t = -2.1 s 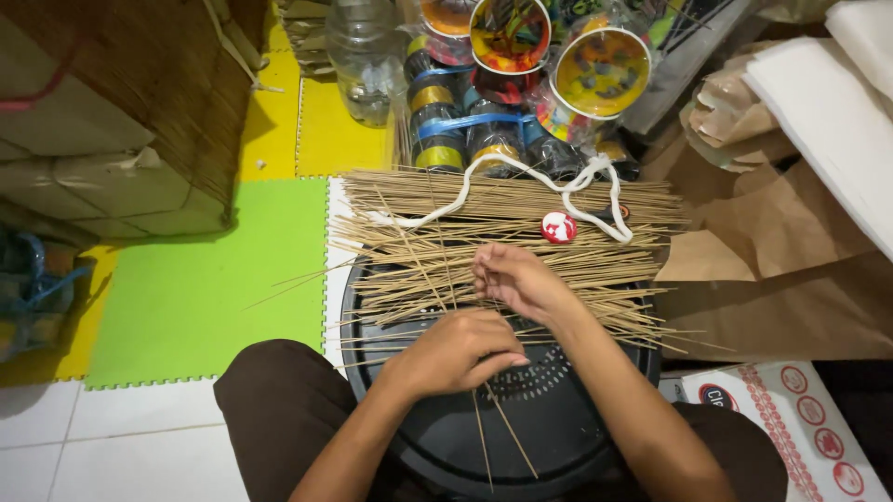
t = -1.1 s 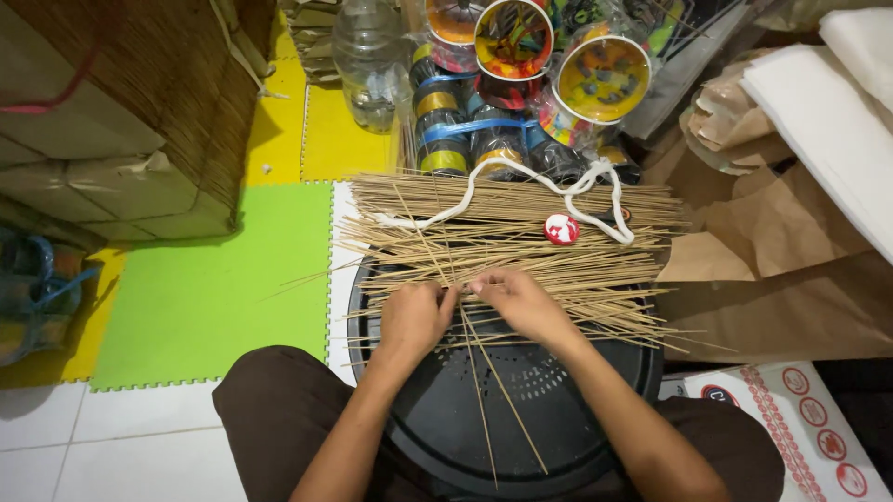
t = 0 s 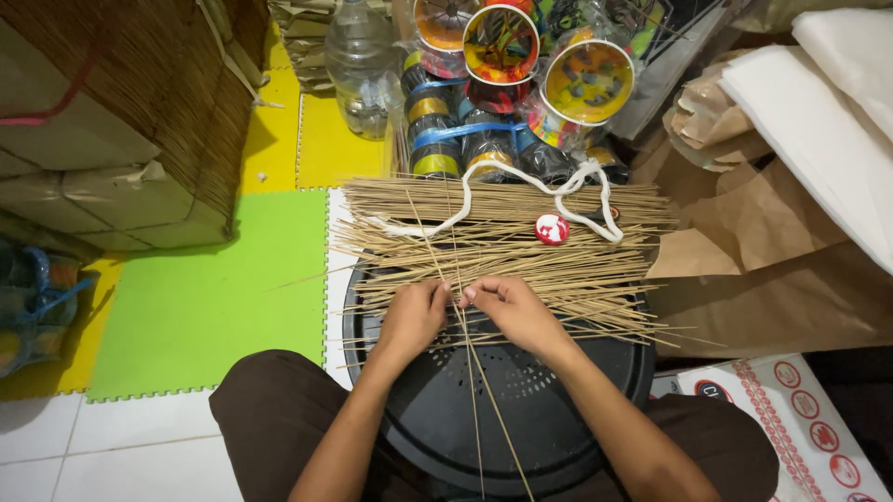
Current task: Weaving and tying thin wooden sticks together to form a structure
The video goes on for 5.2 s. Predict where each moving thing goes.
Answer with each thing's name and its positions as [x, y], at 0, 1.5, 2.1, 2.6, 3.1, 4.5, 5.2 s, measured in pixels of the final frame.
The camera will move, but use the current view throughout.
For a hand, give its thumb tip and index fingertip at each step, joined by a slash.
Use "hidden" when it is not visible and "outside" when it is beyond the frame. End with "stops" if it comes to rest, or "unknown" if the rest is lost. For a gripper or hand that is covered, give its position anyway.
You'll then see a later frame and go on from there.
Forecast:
cross-shaped frame of thin wooden sticks: [451, 296] [455, 288] [413, 257] [418, 255] [452, 254] [423, 237] [398, 235]
left hand: [447, 286]/[447, 305] [460, 286]/[457, 304] [422, 257]/[425, 282] [428, 256]/[425, 284] [466, 264]/[463, 295] [434, 239]/[440, 261] [414, 237]/[422, 257]
right hand: [466, 288]/[459, 301] [475, 290]/[468, 303] [580, 290]/[567, 290] [747, 239]/[751, 229] [595, 284]/[600, 239] [494, 297]/[474, 298] [501, 309]/[476, 307]

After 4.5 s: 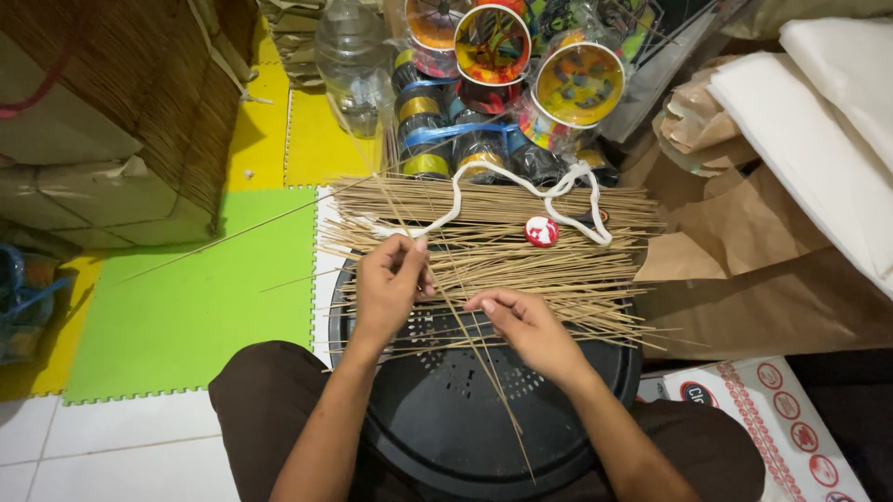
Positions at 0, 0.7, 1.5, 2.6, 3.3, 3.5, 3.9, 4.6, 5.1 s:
cross-shaped frame of thin wooden sticks: [412, 240] [387, 238] [321, 236] [328, 304] stops
left hand: [423, 242]/[429, 264] [403, 239]/[411, 260] [340, 239]/[350, 255] [495, 347]/[494, 334] [490, 334]/[486, 333] [491, 336]/[488, 334] [486, 334]/[483, 335] [499, 341]/[498, 331] [504, 340]/[505, 327]
right hand: [483, 301]/[463, 301] [490, 313]/[465, 311] [517, 324]/[504, 322] [506, 335]/[499, 345] [527, 335]/[515, 326] [525, 339]/[513, 330] [542, 331]/[533, 324] stops

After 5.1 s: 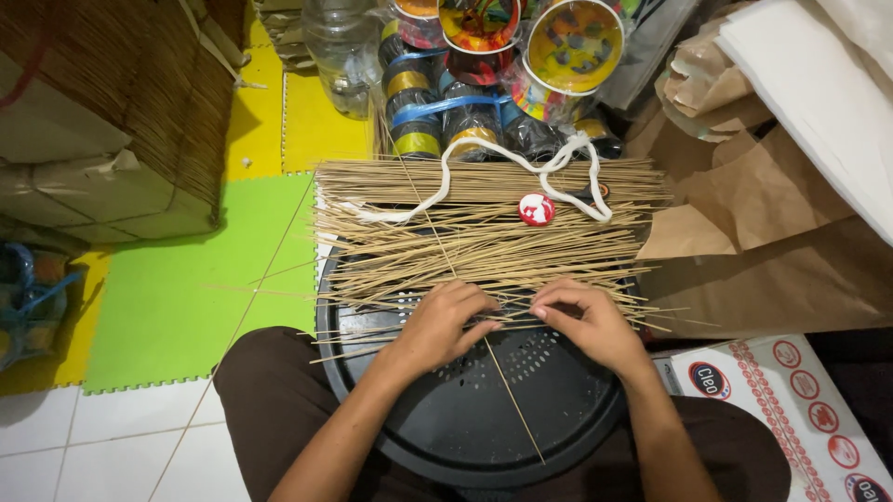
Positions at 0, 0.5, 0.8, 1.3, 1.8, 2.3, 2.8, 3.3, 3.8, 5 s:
left hand: [499, 326]/[499, 312] [498, 322]/[501, 319] [504, 323]/[505, 320] [510, 325]/[507, 323] [503, 322]/[502, 321] [501, 329]/[502, 321] [503, 327]/[505, 326] stops
right hand: [535, 314]/[530, 309] [530, 307]/[522, 304] [526, 318]/[516, 312] [520, 322]/[512, 317] [530, 313]/[521, 309] [529, 326]/[520, 324] [524, 327]/[511, 320] [527, 327]/[515, 321] [523, 326]/[512, 322] [515, 321]/[505, 318]

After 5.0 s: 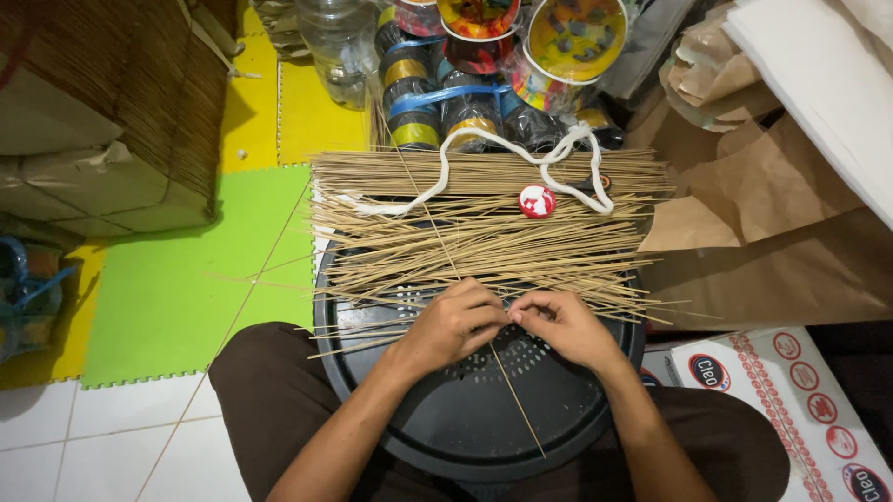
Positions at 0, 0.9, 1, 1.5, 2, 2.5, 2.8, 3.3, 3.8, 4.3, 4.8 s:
cross-shaped frame of thin wooden sticks: [317, 290] [315, 292] [314, 294] [312, 300] [313, 298] [313, 296] [316, 292] [307, 307] [311, 302] [312, 295] [311, 303]

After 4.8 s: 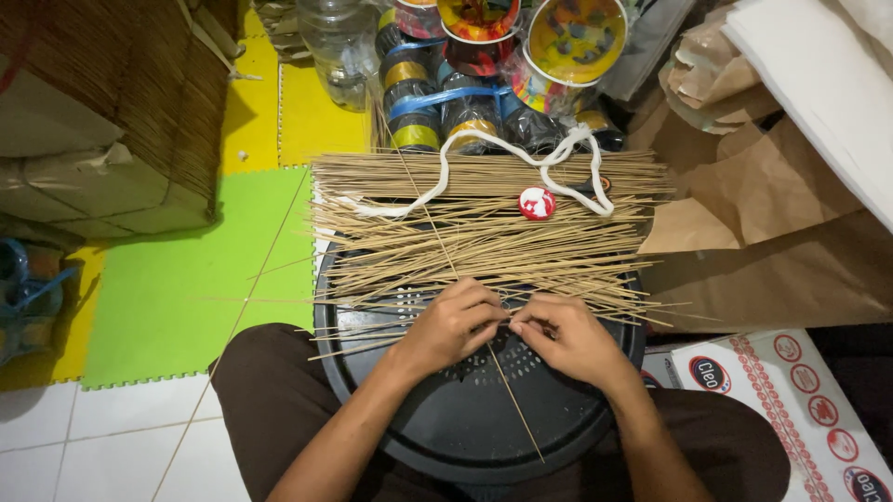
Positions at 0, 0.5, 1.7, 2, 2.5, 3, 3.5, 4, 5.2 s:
left hand: [500, 319]/[500, 321] [509, 327]/[508, 328] [504, 323]/[508, 325] [497, 310]/[501, 311] [489, 299]/[491, 299] [487, 294]/[490, 298] [487, 293]/[488, 297] [493, 299]/[493, 304] [493, 299]/[495, 304]
right hand: [519, 327]/[512, 329] [516, 310]/[510, 310] [516, 307]/[508, 305] [510, 320]/[500, 318] [510, 330]/[501, 327] [521, 300]/[508, 276] [523, 300]/[515, 274] [505, 296]/[510, 268] [504, 305]/[500, 273]

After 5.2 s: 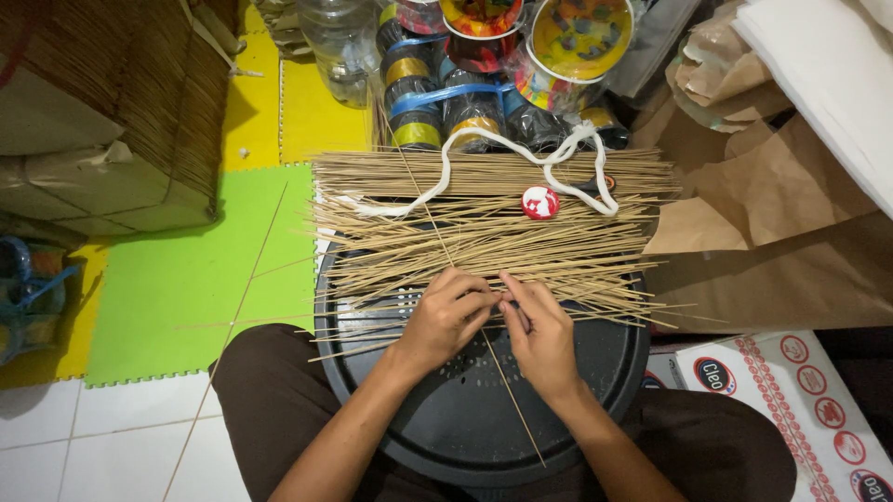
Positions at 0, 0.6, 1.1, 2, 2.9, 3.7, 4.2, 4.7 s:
cross-shaped frame of thin wooden sticks: [303, 315] [301, 316] [305, 330] [304, 322] [302, 321] [302, 313] [299, 296] [323, 295]
left hand: [494, 300]/[496, 305] [489, 296]/[494, 292] [480, 287]/[486, 284] [476, 283]/[484, 281] [475, 284]/[482, 281] [476, 281]/[480, 282] [508, 316]/[509, 314] [516, 337]/[514, 338]
right hand: [505, 306]/[502, 273] [497, 311]/[492, 282] [513, 309]/[501, 299] [514, 309]/[510, 303] [497, 311]/[507, 275] [493, 336]/[486, 341] [530, 301]/[513, 297] [510, 309]/[497, 323]

